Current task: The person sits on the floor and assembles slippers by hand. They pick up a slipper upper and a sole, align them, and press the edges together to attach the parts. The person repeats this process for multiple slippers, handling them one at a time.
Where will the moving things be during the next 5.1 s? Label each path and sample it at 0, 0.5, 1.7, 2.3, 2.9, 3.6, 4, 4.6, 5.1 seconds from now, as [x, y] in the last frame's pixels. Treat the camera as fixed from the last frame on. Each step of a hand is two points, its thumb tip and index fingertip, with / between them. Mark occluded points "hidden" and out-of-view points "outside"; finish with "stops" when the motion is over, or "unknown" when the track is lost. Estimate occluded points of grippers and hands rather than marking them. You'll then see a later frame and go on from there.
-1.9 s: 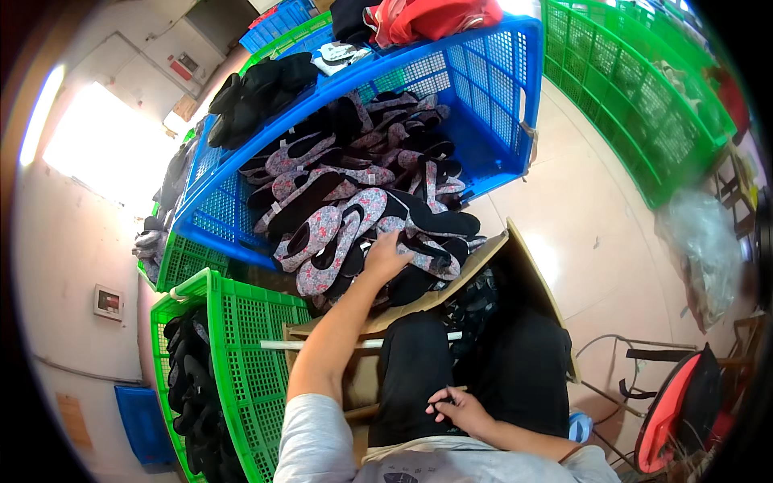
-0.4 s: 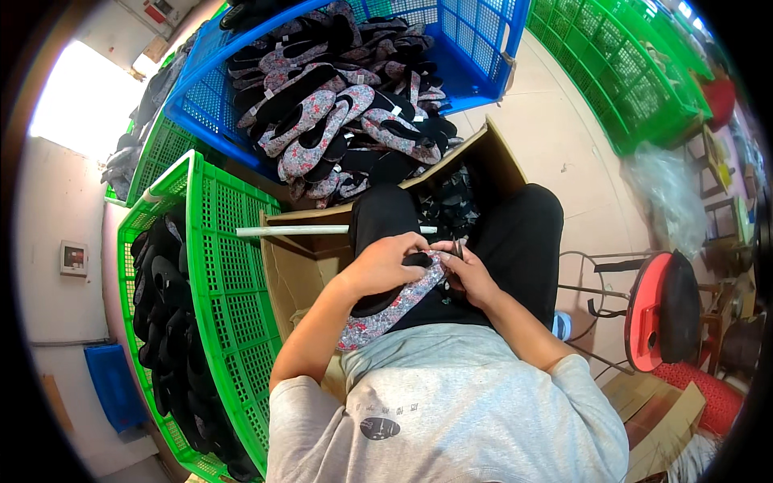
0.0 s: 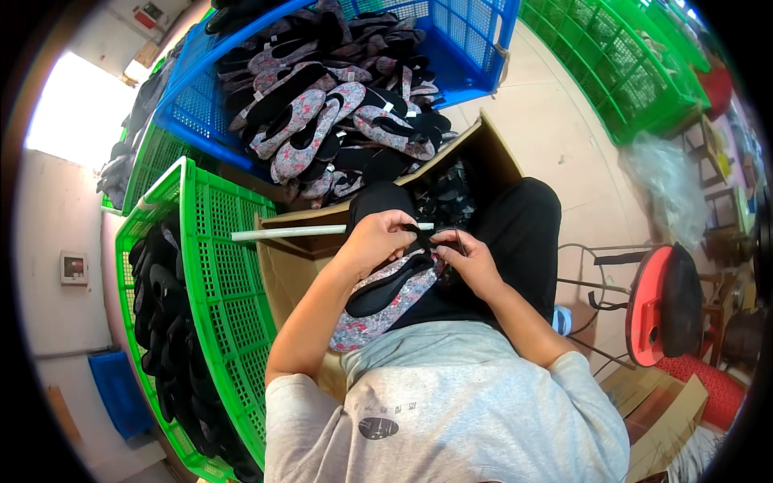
floral and black slipper: [384, 299] [391, 295] [396, 302] [395, 302] [395, 301] [396, 303] [398, 300] stops
small black thread snips: [460, 245] [464, 236] [448, 249] [441, 248] [440, 247] [442, 244] [459, 251] [446, 259] [441, 260]
left hand: [414, 238]/[417, 232] [428, 225]/[431, 214] [433, 232]/[428, 239] [437, 231]/[430, 233] [438, 231]/[431, 233] [437, 226]/[432, 230] [431, 234]/[433, 224] [414, 259]/[413, 250] [417, 255]/[416, 249]
right hand: [438, 253]/[435, 240] [443, 240]/[444, 246] [459, 246]/[458, 256] [447, 243]/[447, 254] [444, 242]/[451, 254] [450, 238]/[453, 250] [468, 242]/[456, 252] [455, 243]/[437, 251] [449, 244]/[432, 252]

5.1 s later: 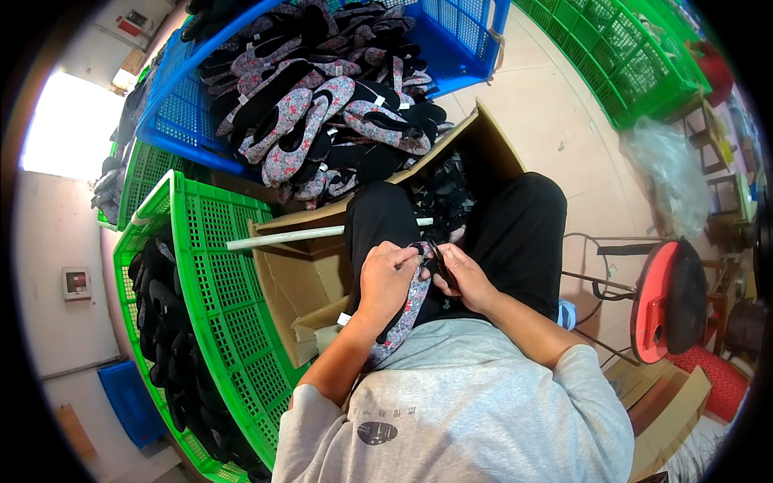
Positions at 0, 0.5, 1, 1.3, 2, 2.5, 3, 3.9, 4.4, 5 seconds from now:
floral and black slipper: [403, 310] [401, 308] [405, 308] [406, 309] [408, 308] [408, 304] [389, 299] [411, 281] [431, 312] [434, 315]
small black thread snips: [441, 264] [441, 266] [445, 278] [440, 273] [435, 265] [458, 247] [430, 232] [433, 206] [448, 265] [427, 264]
left hand: [416, 260]/[415, 254] [406, 253]/[406, 255] [406, 266]/[405, 261] [415, 260]/[418, 248] [418, 260]/[420, 250] [410, 263]/[406, 253] [407, 241]/[395, 240] [402, 226]/[404, 208] [424, 308]/[420, 306] [409, 299]/[440, 298]
right hand: [448, 248]/[431, 256] [448, 251]/[431, 257] [451, 267]/[435, 273] [445, 275]/[439, 268] [436, 274]/[437, 267] [462, 243]/[455, 236] [412, 248]/[422, 215] [442, 214]/[431, 198] [460, 294]/[433, 289] [421, 271]/[417, 276]

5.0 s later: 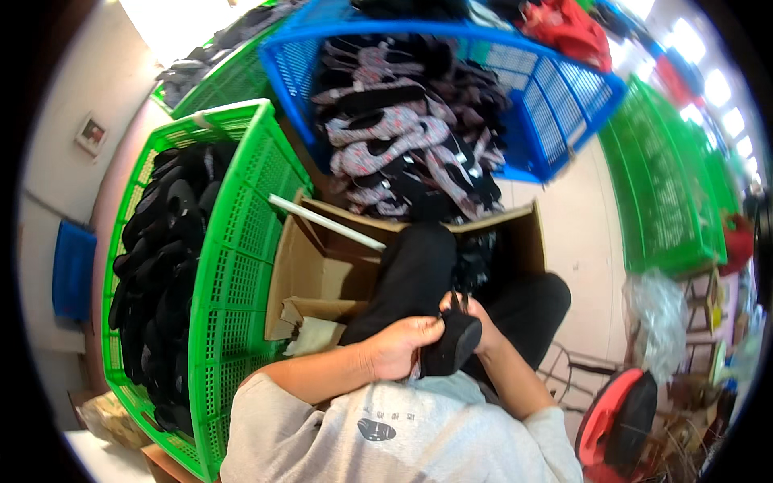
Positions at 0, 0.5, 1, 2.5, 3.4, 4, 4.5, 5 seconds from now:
floral and black slipper: [448, 344] [425, 327] [423, 324] [418, 306] stops
small black thread snips: [460, 302] [475, 292] [456, 307] [471, 291] [457, 274] [464, 280] [465, 280] [465, 270]
left hand: [438, 321]/[458, 333] [431, 291]/[438, 287] [439, 287]/[437, 274] [445, 257]/[444, 254] [459, 255]/[466, 249] [446, 214]/[457, 202] [434, 266]/[435, 260] [428, 268]/[429, 262]
right hand: [455, 304]/[444, 309] [455, 292]/[455, 288] [441, 305]/[450, 306] [453, 292]/[466, 280] [459, 283]/[463, 275] [461, 286]/[463, 278] [462, 286]/[463, 277] [463, 279]/[467, 267]

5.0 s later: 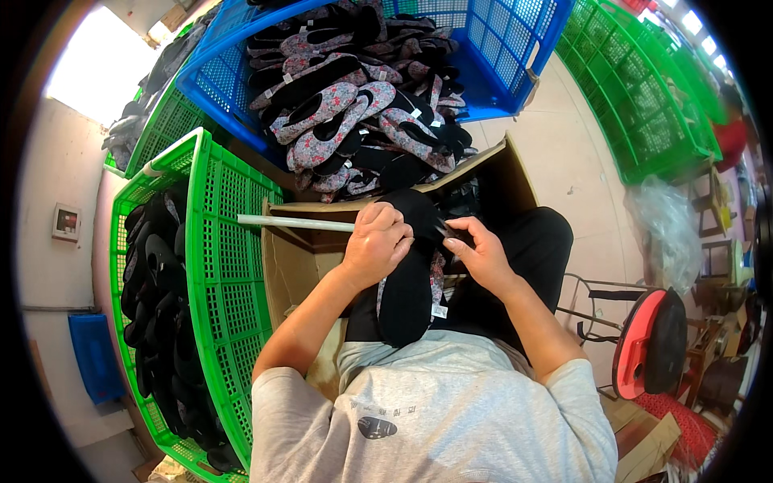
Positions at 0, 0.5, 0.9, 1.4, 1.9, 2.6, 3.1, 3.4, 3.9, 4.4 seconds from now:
small black thread snips: [447, 232] [427, 231] [422, 227] [419, 224] [420, 224] [425, 224] [453, 255] stops
left hand: [407, 241]/[405, 235] [406, 224]/[403, 222] [404, 212]/[403, 213] [407, 210]/[406, 211] [407, 211]/[407, 212] [408, 211]/[408, 213] [444, 183]/[444, 179] [456, 181]/[459, 178] [389, 207]/[393, 209] [397, 254]/[393, 244]
right hand: [447, 243]/[448, 229] [434, 240]/[438, 229] [430, 238]/[436, 228] [425, 233]/[433, 224] [426, 233]/[434, 223] [433, 236]/[438, 222] [434, 265]/[439, 260] stops

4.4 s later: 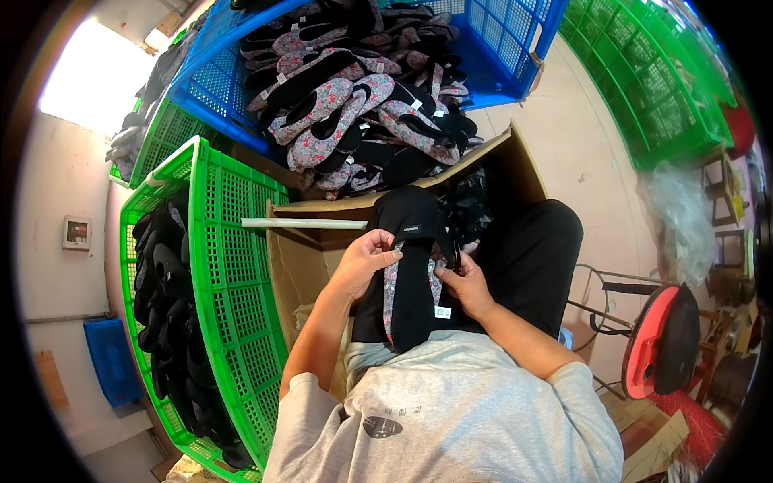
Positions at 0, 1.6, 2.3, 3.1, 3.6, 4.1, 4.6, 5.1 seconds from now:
floral and black slipper: [412, 275] [404, 272] [404, 273] [403, 273] [403, 271] [399, 271] [372, 247] [390, 256]
small black thread snips: [457, 258] [458, 263] [457, 264] [457, 264] [458, 259] [475, 249] [462, 267] [467, 267]
left hand: [399, 254]/[395, 244] [382, 262]/[371, 259] [381, 253]/[375, 250] [388, 264]/[388, 258] [390, 263]/[390, 257] [379, 260]/[382, 252] [350, 251]/[349, 250] [365, 258]/[365, 257]
right hand: [438, 269]/[442, 262] [437, 275]/[446, 266] [437, 276]/[447, 265] [438, 274]/[444, 263] [443, 262]/[446, 255] [460, 248]/[458, 247] [448, 283]/[444, 256] [447, 277]/[445, 259]

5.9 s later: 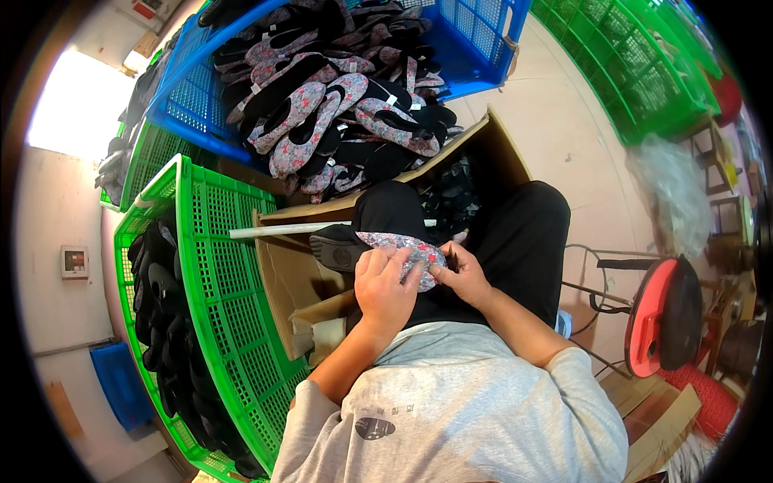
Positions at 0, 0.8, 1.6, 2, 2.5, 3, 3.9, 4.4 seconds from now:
floral and black slipper: [384, 251] [400, 273] [407, 283] [410, 286] [410, 286] [399, 281] [384, 256] [377, 254]
small black thread snips: [451, 260] [446, 270] [429, 262] [425, 265] [432, 262] [444, 275] [449, 249] [454, 248]
left hand: [417, 265]/[409, 255] [400, 253]/[401, 247] [406, 259]/[405, 258] [410, 259]/[407, 258] [409, 258]/[407, 257] [444, 201]/[444, 199] [341, 231]/[341, 222] [409, 277]/[391, 256]
right hand: [428, 271]/[437, 264] [426, 284]/[430, 266] [439, 268]/[433, 258] [434, 272]/[431, 265] [436, 280]/[431, 265] [432, 295]/[426, 272] [437, 258]/[433, 258] [443, 258]/[441, 252]

